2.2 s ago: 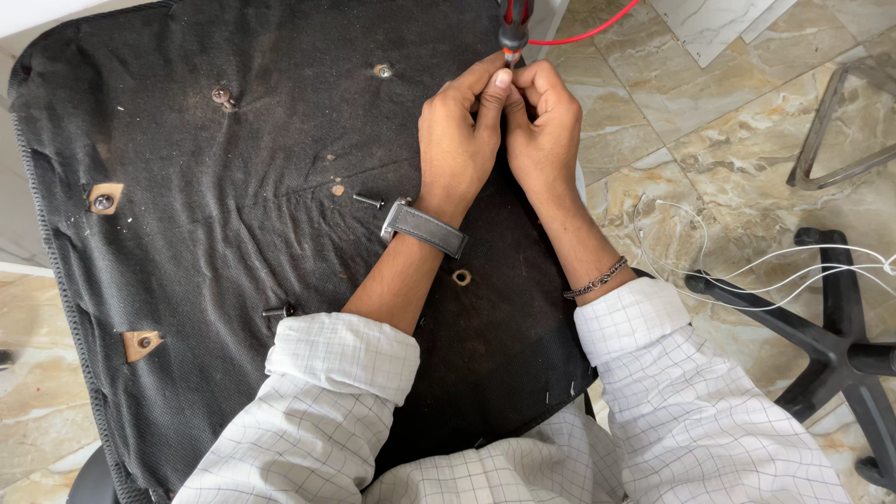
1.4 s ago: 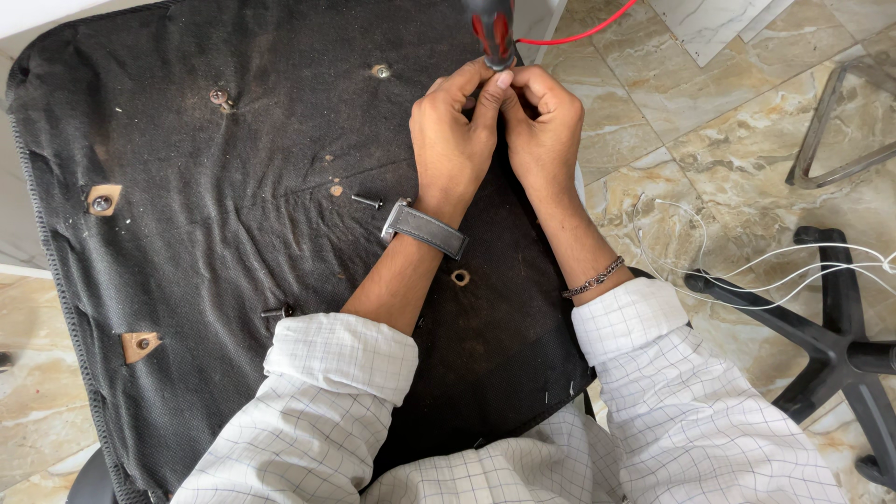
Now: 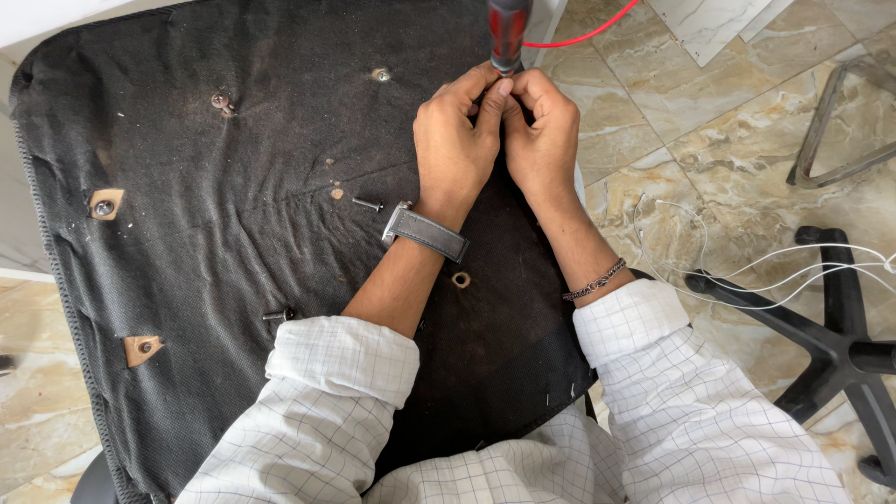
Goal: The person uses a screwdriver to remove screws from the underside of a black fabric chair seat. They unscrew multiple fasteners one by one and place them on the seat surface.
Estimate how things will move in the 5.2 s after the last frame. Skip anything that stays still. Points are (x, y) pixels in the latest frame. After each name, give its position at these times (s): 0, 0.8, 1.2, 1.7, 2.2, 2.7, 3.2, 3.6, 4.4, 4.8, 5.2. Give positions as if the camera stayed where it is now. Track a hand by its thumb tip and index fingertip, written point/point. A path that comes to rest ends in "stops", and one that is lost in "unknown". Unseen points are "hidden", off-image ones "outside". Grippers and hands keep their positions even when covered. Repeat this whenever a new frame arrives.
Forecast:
red and grey screwdriver: (507, 34) (499, 34) (489, 34) (475, 31) (506, 38) (527, 34) (526, 34) (514, 33) (500, 40) (368, 54) (345, 39)
left hand: (508, 85)/(505, 65) (506, 79)/(505, 65) (514, 82)/(498, 75) (502, 76)/(500, 72) (528, 88)/(512, 91) (497, 124)/(496, 76) (504, 123)/(507, 81) (499, 110)/(511, 66) (458, 153)/(459, 139) (300, 166)/(298, 159) (239, 95)/(233, 80)
right hand: (498, 88)/(499, 101) (496, 89)/(495, 93) (502, 89)/(504, 95) (495, 87)/(494, 95) (508, 88)/(515, 104) (509, 87)/(524, 101) (519, 84)/(528, 99) (528, 85)/(533, 99) (479, 111)/(470, 137) (387, 140)/(378, 150) (253, 73)/(246, 73)

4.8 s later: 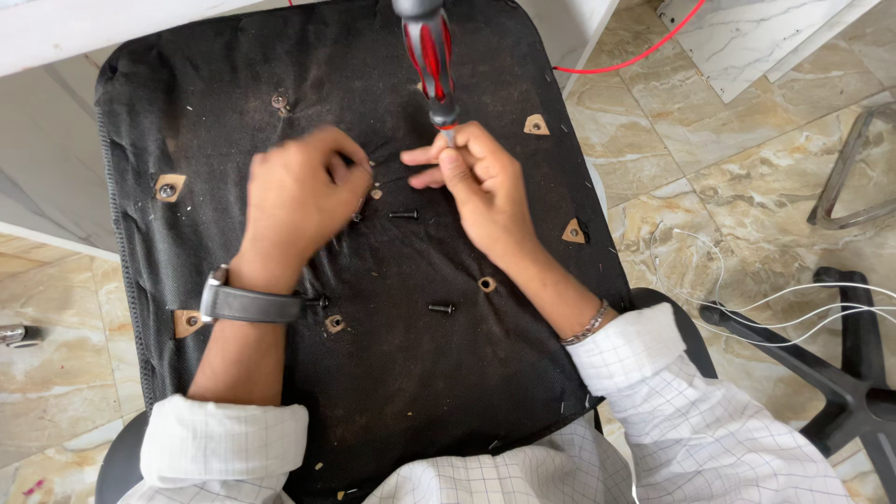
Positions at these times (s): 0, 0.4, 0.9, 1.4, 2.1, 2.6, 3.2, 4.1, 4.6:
red and grey screwdriver: (431, 63) (408, 48) (370, 74) (360, 68) (297, 34) (282, 42) (273, 45) (272, 52) (272, 58)
left hand: (353, 166)/(352, 159) (300, 96)/(296, 82) (288, 103)/(279, 87) (285, 100)/(279, 89) (287, 94)/(283, 90) (284, 96)/(280, 103) (284, 92)/(276, 88) (277, 99)/(275, 96) (283, 94)/(276, 94)
right hand: (442, 146)/(431, 155) (321, 76)/(313, 76) (298, 76)/(287, 73) (285, 83)/(277, 82) (264, 70)/(287, 66) (260, 74)/(281, 85) (259, 70)/(267, 68) (258, 68)/(277, 85) (267, 71)/(272, 62)

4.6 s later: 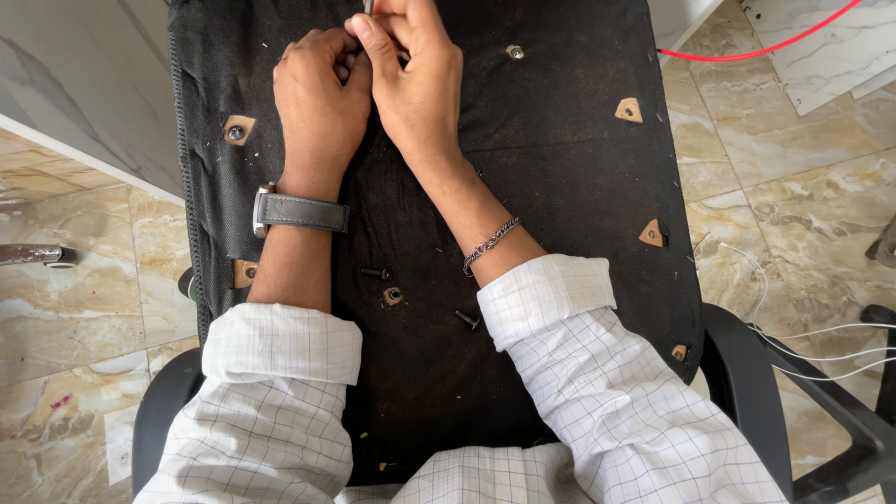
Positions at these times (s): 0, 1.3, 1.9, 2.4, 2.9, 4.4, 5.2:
red and grey screwdriver: (368, 6) (371, 8) (375, 10) outside outside outside outside
left hand: (368, 47)/(359, 47) (368, 50)/(360, 56) (373, 48)/(364, 55) (372, 46)/(360, 56) (374, 55)/(364, 47) (372, 43)/(373, 33) (380, 46)/(378, 38)
right hand: (361, 19)/(367, 9) (361, 26)/(347, 9) (360, 28)/(361, 30) (358, 24)/(363, 36) (360, 29)/(360, 25) (370, 27)/(365, 17) (366, 23)/(366, 19)

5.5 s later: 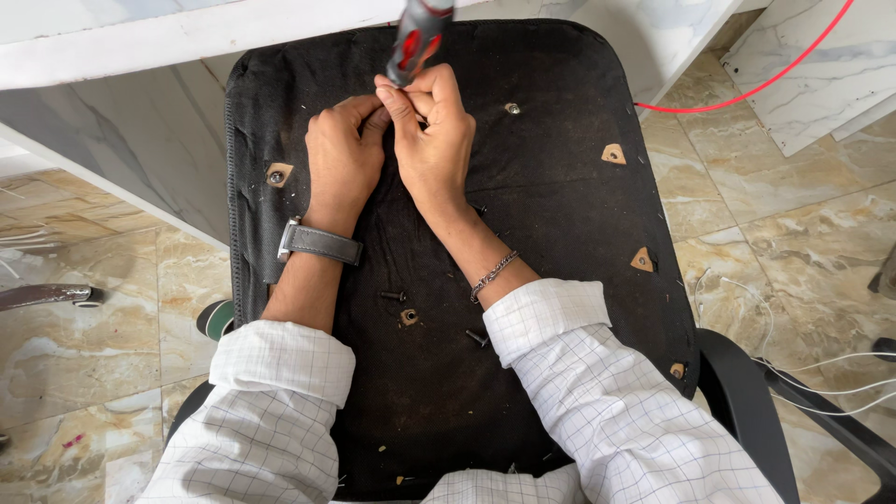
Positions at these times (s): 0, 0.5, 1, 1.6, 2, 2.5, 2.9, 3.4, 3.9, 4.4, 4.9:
red and grey screwdriver: (414, 45) (393, 44) (389, 47) (387, 53) (414, 38) (417, 48) (400, 40) (415, 39) (409, 48) (424, 78) (428, 97)
right hand: (384, 84)/(399, 88) (376, 91)/(383, 91) (377, 92)/(379, 90) (375, 100)/(385, 108) (382, 97)/(391, 87) (382, 93)/(400, 93) (383, 95)/(383, 88) (373, 75)/(421, 34) (378, 85)/(405, 58) (389, 103)/(411, 72) (397, 115)/(432, 71)

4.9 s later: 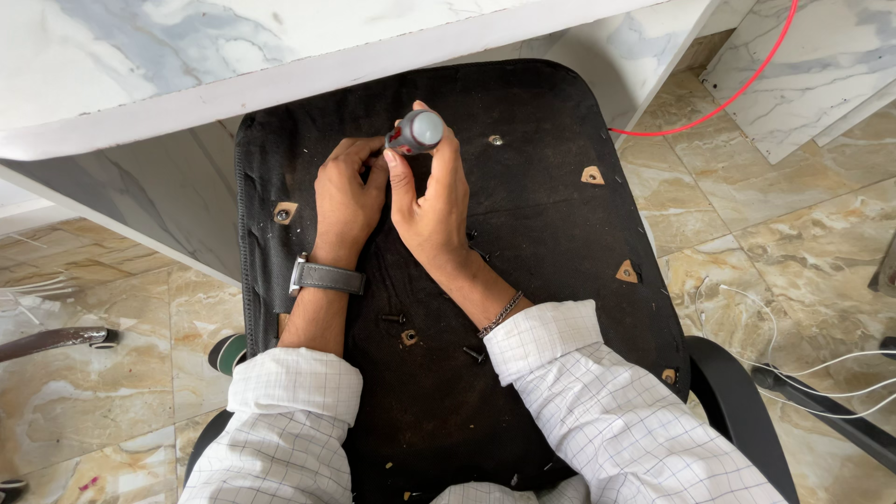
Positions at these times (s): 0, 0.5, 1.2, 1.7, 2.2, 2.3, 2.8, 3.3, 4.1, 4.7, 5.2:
red and grey screwdriver: (413, 134) (420, 149) (389, 110) (398, 128) (403, 112) (406, 113) (427, 133) (424, 155) (432, 174) (312, 178) (294, 172)
black screw: hidden hidden hidden hidden hidden hidden hidden hidden (384, 160) (439, 240) (439, 240)
left hand: (388, 153)/(386, 141) (387, 159)/(388, 139) (385, 157)/(381, 148) (381, 154)/(380, 154) (381, 155)/(383, 154) (380, 155)/(382, 144) (385, 148)/(385, 140) (382, 154)/(380, 135) (386, 224)/(362, 202) (293, 225)/(276, 210) (287, 207)/(281, 214)
right hand: (386, 151)/(416, 112) (380, 157)/(414, 117) (371, 137)/(410, 88) (360, 141)/(387, 104) (367, 135)/(396, 129) (372, 137)/(396, 127) (383, 148)/(423, 106) (387, 156)/(414, 112) (389, 170)/(419, 133) (277, 203)/(293, 165) (256, 202)/(285, 174)

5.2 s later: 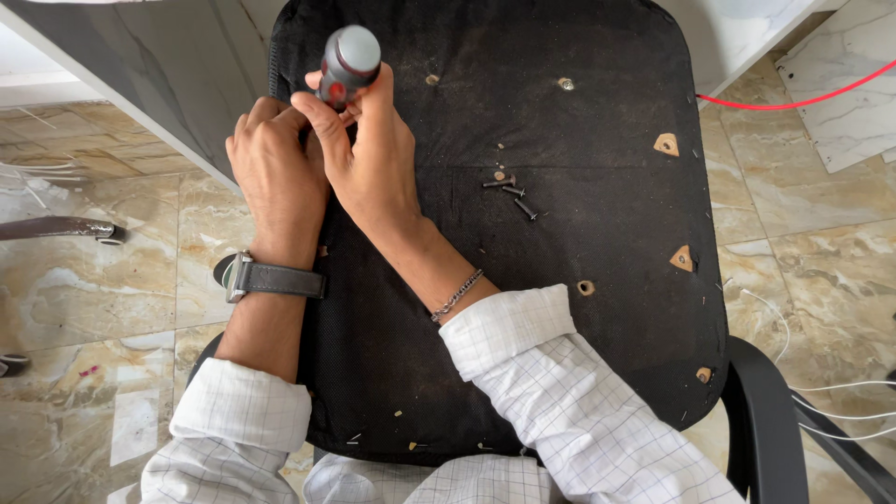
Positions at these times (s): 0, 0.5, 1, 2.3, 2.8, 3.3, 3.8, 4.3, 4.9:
red and grey screwdriver: (344, 70) (299, 106) (342, 69) (328, 88) (349, 99) (347, 76) (330, 72) (323, 87) (257, 62)
right hand: (297, 100)/(332, 72) (285, 123)/(318, 80) (304, 103)/(336, 92) (297, 120)/(320, 116) (301, 120)/(327, 85) (315, 116)/(341, 94) (315, 122)/(343, 77) (296, 119)/(328, 75) (265, 100)/(289, 59)

